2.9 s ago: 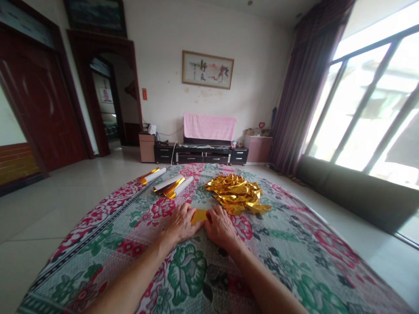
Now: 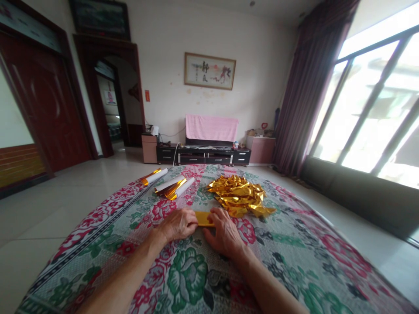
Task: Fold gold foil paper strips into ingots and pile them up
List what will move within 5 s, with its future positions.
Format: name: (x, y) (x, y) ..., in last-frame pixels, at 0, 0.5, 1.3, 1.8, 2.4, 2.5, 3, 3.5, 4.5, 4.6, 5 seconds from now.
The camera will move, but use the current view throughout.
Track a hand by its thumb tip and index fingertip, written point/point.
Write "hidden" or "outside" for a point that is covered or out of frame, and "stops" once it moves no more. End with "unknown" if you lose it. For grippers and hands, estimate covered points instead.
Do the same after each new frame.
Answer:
gold foil paper strip: (204, 219) (199, 218) (200, 218) (201, 219) (202, 217) (202, 215) (201, 211) (201, 210) (200, 217) stops
left hand: (195, 223)/(195, 230) (191, 216)/(194, 214) (191, 214)/(193, 213) (191, 214)/(191, 215) (191, 214)/(193, 216) (191, 212)/(192, 215) (192, 207)/(192, 209) (191, 207)/(192, 209) (189, 212)/(189, 217) (188, 212)/(189, 216) (190, 213)/(190, 212)
right hand: (207, 229)/(208, 221) (211, 217)/(208, 221) (213, 215)/(210, 219) (213, 215)/(211, 218) (215, 213)/(212, 215) (215, 212)/(212, 214) (214, 209)/(212, 207) (212, 209)/(211, 206) (213, 213)/(210, 215) (213, 213)/(209, 215) (212, 214)/(209, 212)

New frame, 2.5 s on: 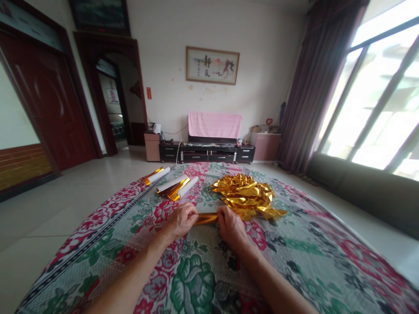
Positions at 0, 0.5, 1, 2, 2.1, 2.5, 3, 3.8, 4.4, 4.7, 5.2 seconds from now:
left hand: (196, 215)/(196, 218) (196, 209)/(196, 211) (195, 209)/(196, 211) (193, 214)/(193, 219) (192, 214)/(193, 219) (194, 215)/(195, 214) (198, 216)/(200, 220) (193, 222)/(200, 220) (186, 220)/(199, 219) (195, 221)/(199, 218) (196, 218)/(200, 214)
right hand: (221, 214)/(218, 217) (220, 211)/(218, 209) (218, 212)/(217, 208) (219, 215)/(215, 217) (219, 215)/(215, 218) (217, 216)/(214, 214) (215, 217)/(212, 221) (216, 218)/(211, 222) (220, 221)/(212, 223) (216, 221)/(213, 218) (216, 220)/(213, 216)

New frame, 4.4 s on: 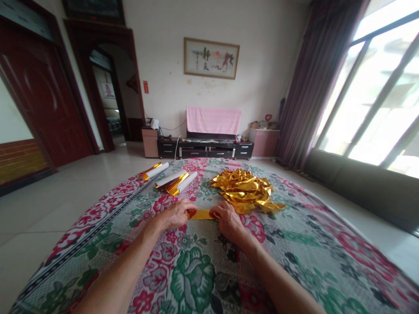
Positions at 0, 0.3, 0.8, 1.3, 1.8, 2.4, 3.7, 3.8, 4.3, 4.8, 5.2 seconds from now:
gold foil paper strip: (202, 215) (204, 214) (205, 212) (206, 205) (205, 208) stops
left hand: (186, 215)/(198, 214) (195, 215)/(198, 213) (195, 212)/(200, 208) (194, 211)/(197, 213) (196, 212)/(197, 218) (195, 211)/(198, 211) (192, 210)/(196, 210) (192, 210)/(196, 209) (189, 210)/(194, 212) stops

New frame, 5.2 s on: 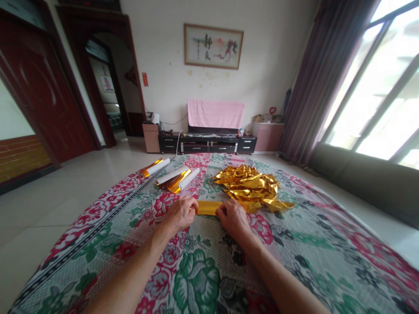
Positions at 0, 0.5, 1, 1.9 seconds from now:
right hand: (220, 209)/(221, 213) (220, 209)/(219, 211) (215, 210)/(214, 212) (210, 211)/(213, 212)

